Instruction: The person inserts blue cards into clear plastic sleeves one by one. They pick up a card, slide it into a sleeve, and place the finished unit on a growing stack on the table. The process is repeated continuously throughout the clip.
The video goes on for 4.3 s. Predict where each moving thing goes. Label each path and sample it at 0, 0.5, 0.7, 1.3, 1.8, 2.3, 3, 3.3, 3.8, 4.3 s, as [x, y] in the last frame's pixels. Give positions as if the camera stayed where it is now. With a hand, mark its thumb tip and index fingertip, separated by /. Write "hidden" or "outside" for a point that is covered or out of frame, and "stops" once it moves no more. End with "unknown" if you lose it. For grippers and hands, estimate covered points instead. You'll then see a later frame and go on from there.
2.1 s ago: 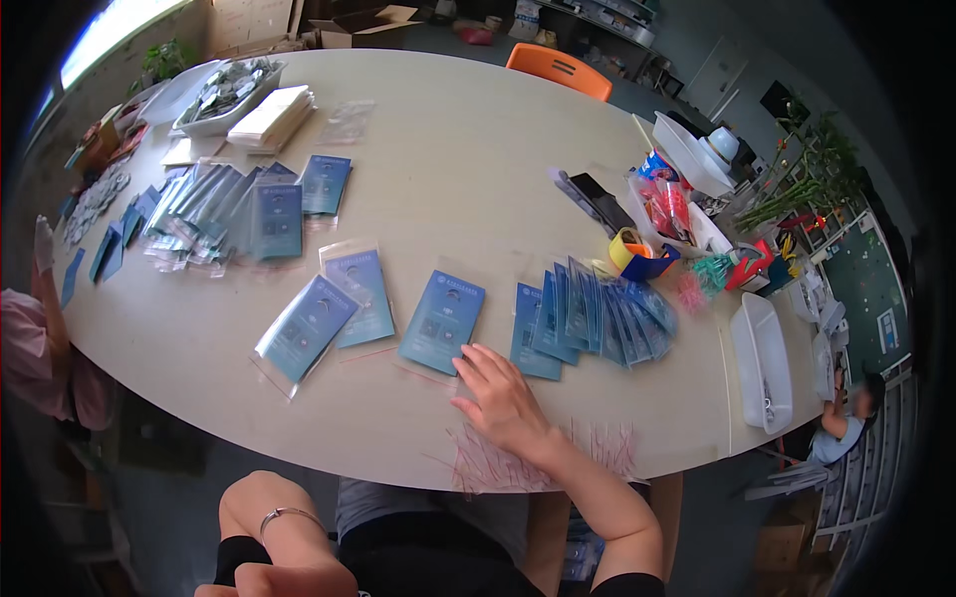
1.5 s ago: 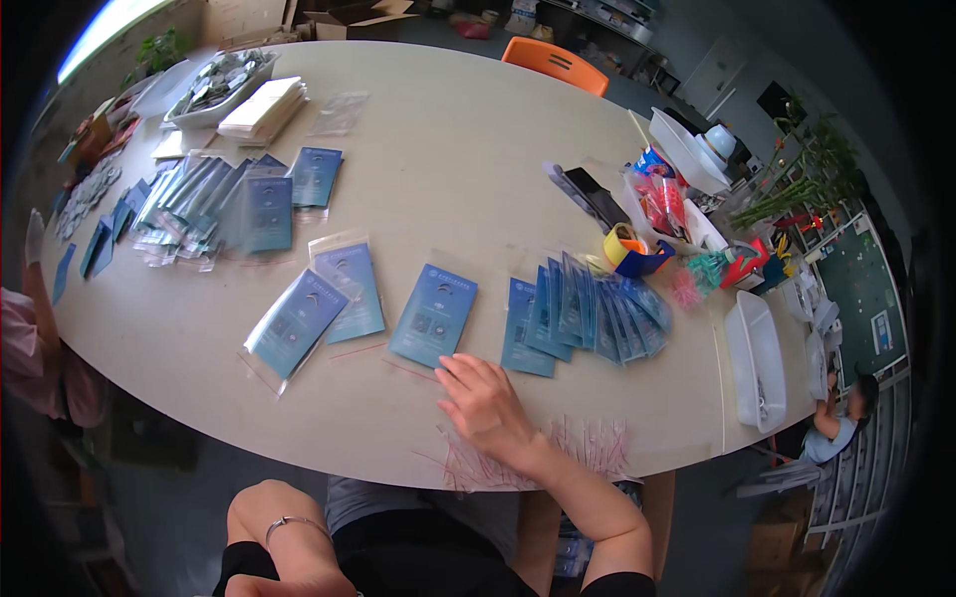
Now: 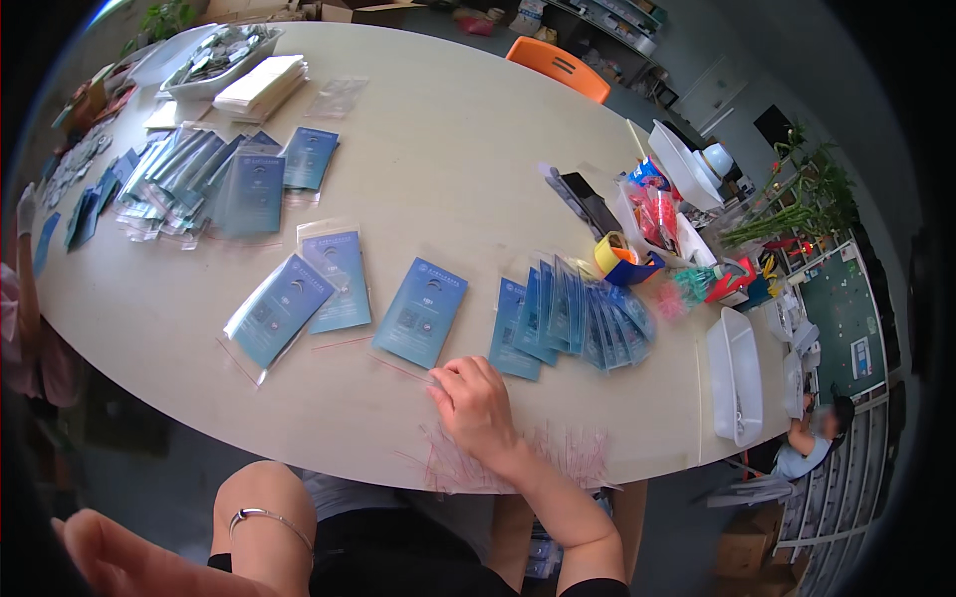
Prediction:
right hand: [434, 391]/[435, 373] [430, 388]/[437, 388] [443, 390]/[449, 392] [620, 448]/[623, 449] [609, 465]/[613, 467] [525, 419]/[533, 403] [482, 412]/[487, 401] stops

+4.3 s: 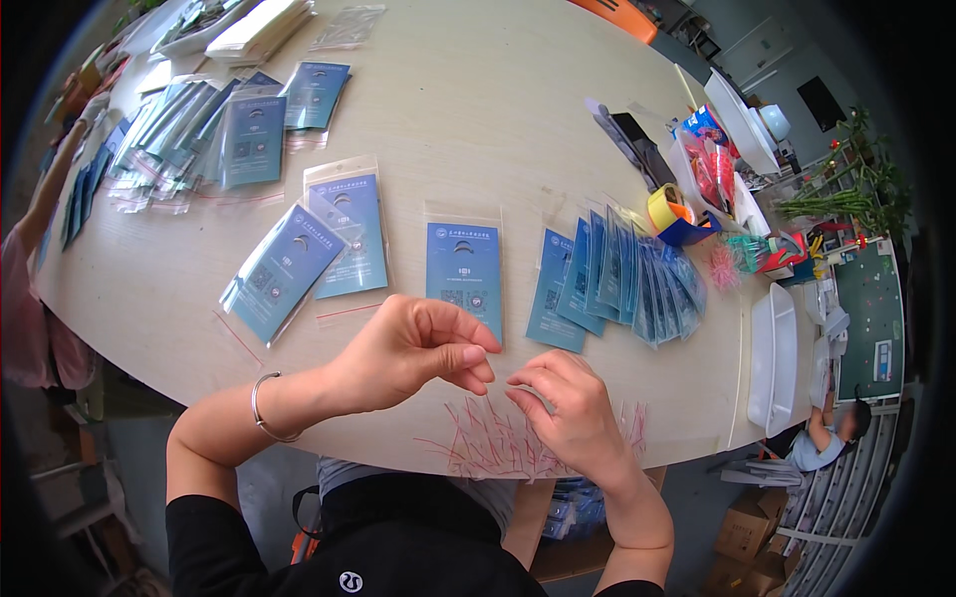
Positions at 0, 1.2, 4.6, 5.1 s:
left hand: [481, 350]/[492, 349] [506, 484]/[556, 393] unknown

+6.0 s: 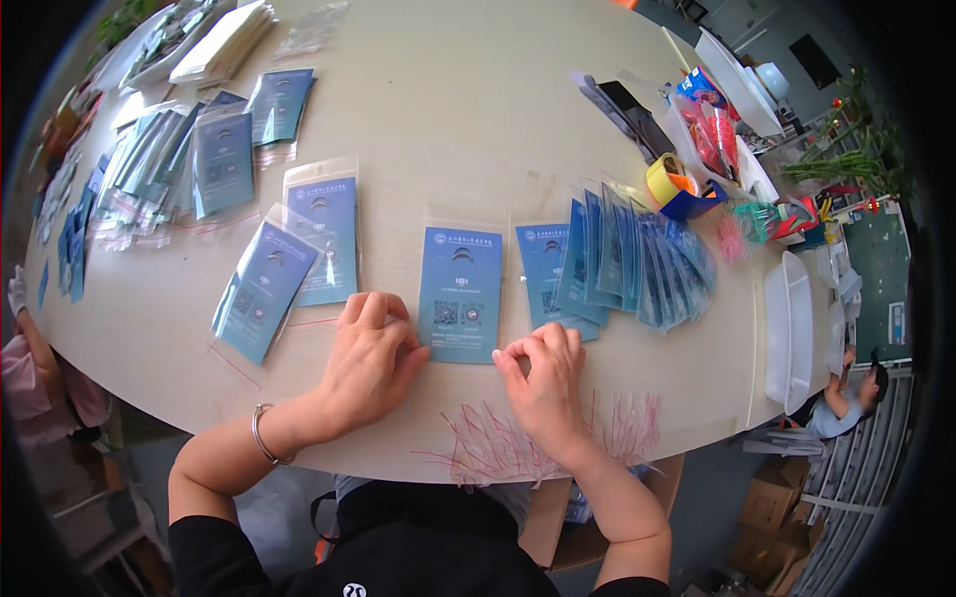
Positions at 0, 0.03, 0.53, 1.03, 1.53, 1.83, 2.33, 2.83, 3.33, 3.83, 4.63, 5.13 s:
blue card in clear sleeve: [459, 294] [458, 294] [460, 293] [509, 287] [580, 242] stops
blue card in clear sleeve: [323, 239] [323, 239] [323, 239] [360, 232] [467, 307] [453, 286] [446, 276] [442, 278] [449, 281] [459, 287] [453, 281] [570, 236]
blue card in clear sleeve: [264, 291] [264, 291] [264, 291] [264, 291] [264, 291] [264, 291] [264, 291] [264, 291] [264, 291] [264, 291] [264, 291] [342, 328]
fanned stack of sleeved blue cards: [626, 261] [626, 261] [626, 261] [641, 263] [662, 258] stops
left hand: [418, 355]/[407, 351] [418, 355]/[407, 351] [416, 374]/[440, 338] [383, 312]/[384, 262] [429, 343]/[454, 294] [437, 345]/[469, 301] [444, 348]/[474, 303] [445, 348]/[474, 302] [445, 358]/[471, 320] [427, 355]/[416, 346] [435, 375]/[468, 344] [340, 332]/[339, 276]
right hand: [495, 356]/[509, 358] [496, 356]/[509, 358] [495, 383]/[493, 344] [540, 358]/[548, 318] [481, 383]/[481, 355] [499, 379]/[505, 360] [550, 433]/[558, 431] [629, 410]/[634, 402] [504, 349]/[505, 342] [501, 346]/[510, 346] [492, 366]/[488, 330] [565, 310]/[571, 278]

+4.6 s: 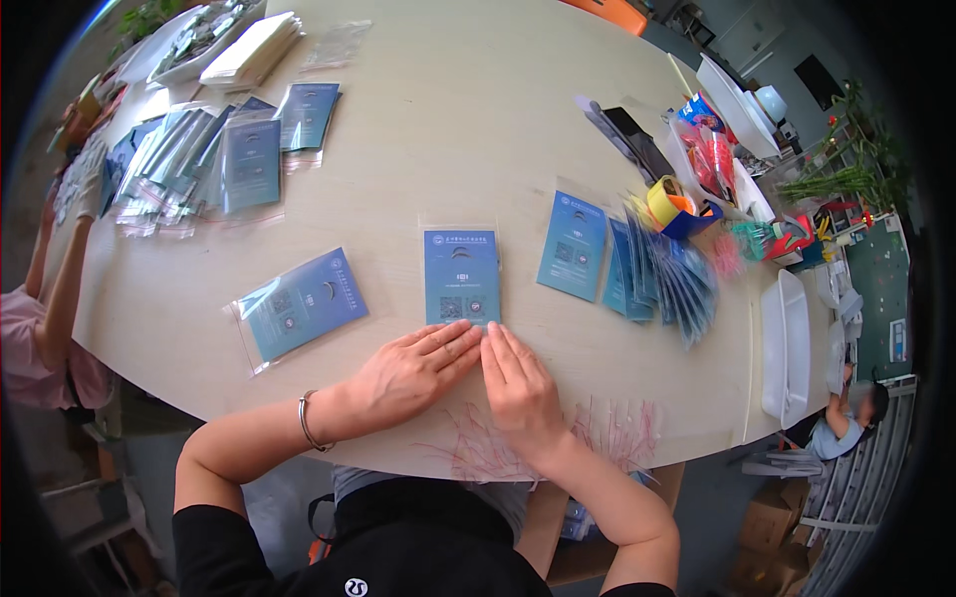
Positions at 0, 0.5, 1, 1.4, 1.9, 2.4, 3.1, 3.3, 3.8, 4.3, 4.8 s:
blue card in clear sleeve: [462, 288] [572, 252] stops
blue card in clear sleeve: [300, 306] [361, 320] [436, 289] [439, 288] [438, 287] [436, 289] [453, 301] [458, 299] [460, 301] [461, 293] [556, 267]
left hand: [440, 376]/[473, 348] [352, 331]/[355, 278] [473, 355]/[492, 308] [465, 353]/[491, 302] [462, 350]/[487, 297] [457, 340]/[485, 284] [424, 373]/[413, 361] [421, 360]/[413, 352] [423, 354]/[412, 346] [440, 379]/[471, 346] [185, 156]/[166, 133]
right hand: [495, 370]/[493, 335] [566, 320]/[572, 290] [496, 374]/[495, 359] [478, 412]/[486, 406] [661, 451]/[663, 456] [498, 348]/[500, 322] [492, 356]/[500, 354] [493, 357]/[501, 356] [496, 352]/[505, 356] [492, 369]/[492, 340] [569, 336]/[578, 305]

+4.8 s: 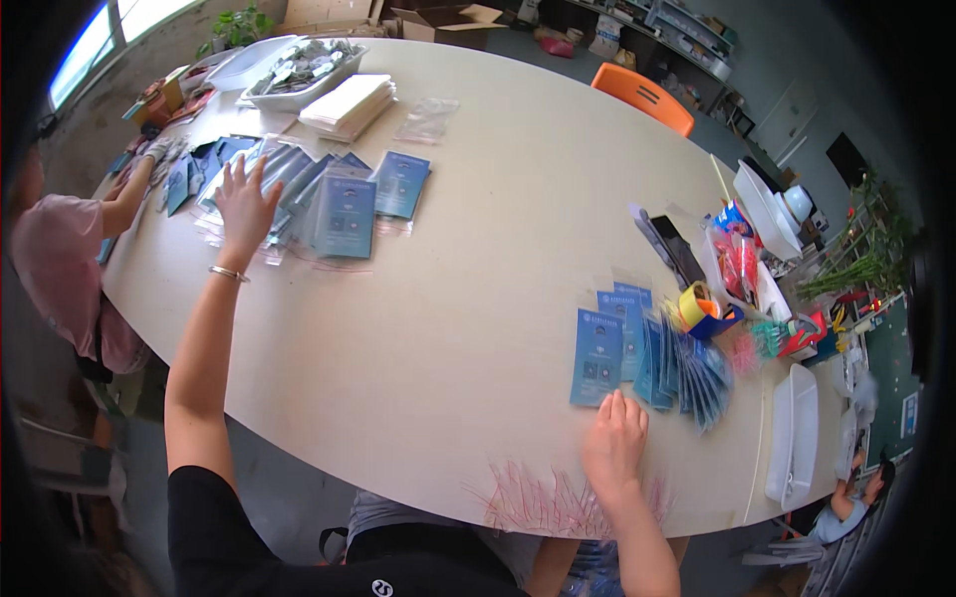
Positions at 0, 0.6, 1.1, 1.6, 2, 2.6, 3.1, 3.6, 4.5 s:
blue card in clear sleeve: [596, 358] [598, 362] [598, 362] [625, 358] [655, 368] [656, 391] stops
blue card in clear sleeve: [399, 185] [399, 185] [494, 251] [581, 308] [581, 308] [548, 359] [546, 365] stops
blue card in clear sleeve: [345, 218] [345, 218] [448, 307] [545, 367] [537, 357] [493, 334] stops
pile of sleeved blue cards: [272, 194] [300, 201] [370, 239] [403, 254] stops
fanned stack of sleeved blue cards: [683, 370] [683, 370] [683, 370] [688, 374] [702, 384] stops
left hand: [279, 188]/[264, 160] [250, 197]/[244, 177] [321, 230]/[315, 200] [445, 333]/[469, 293] [523, 407]/[550, 363] [534, 401]/[565, 364] [543, 426]/[578, 402] [541, 422]/[574, 394] [541, 418]/[568, 393]
right hand: [599, 418]/[610, 392] [354, 236]/[385, 189] [417, 318]/[449, 264] [584, 337]/[603, 309] [603, 345]/[619, 316] [572, 414]/[576, 384] [578, 436]/[584, 423] [594, 487]/[604, 486] [581, 423]/[585, 411]

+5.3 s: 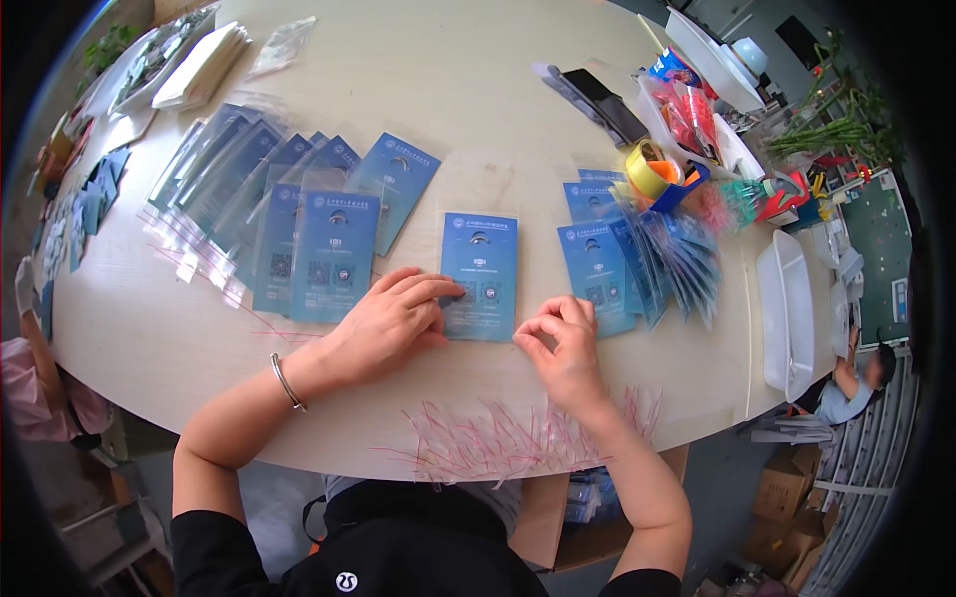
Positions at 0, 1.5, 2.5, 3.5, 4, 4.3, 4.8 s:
blue card in clear sleeve: [478, 278] [477, 280] [551, 248] stops
blue card in clear sleeve: [335, 257] [335, 257] [398, 303] [448, 290] [436, 290] [429, 287] [438, 290]
left hand: [437, 342]/[430, 331] [429, 337]/[426, 328] [431, 344]/[450, 290] [458, 344]/[471, 273] [463, 343]/[474, 271] [463, 343]/[468, 293] [411, 363]/[408, 347]
right hand: [515, 339]/[521, 337] [516, 336]/[527, 341] [514, 345]/[504, 318] [668, 431]/[672, 431] [520, 346]/[526, 317] [493, 354]/[492, 340] [490, 349]/[499, 342]

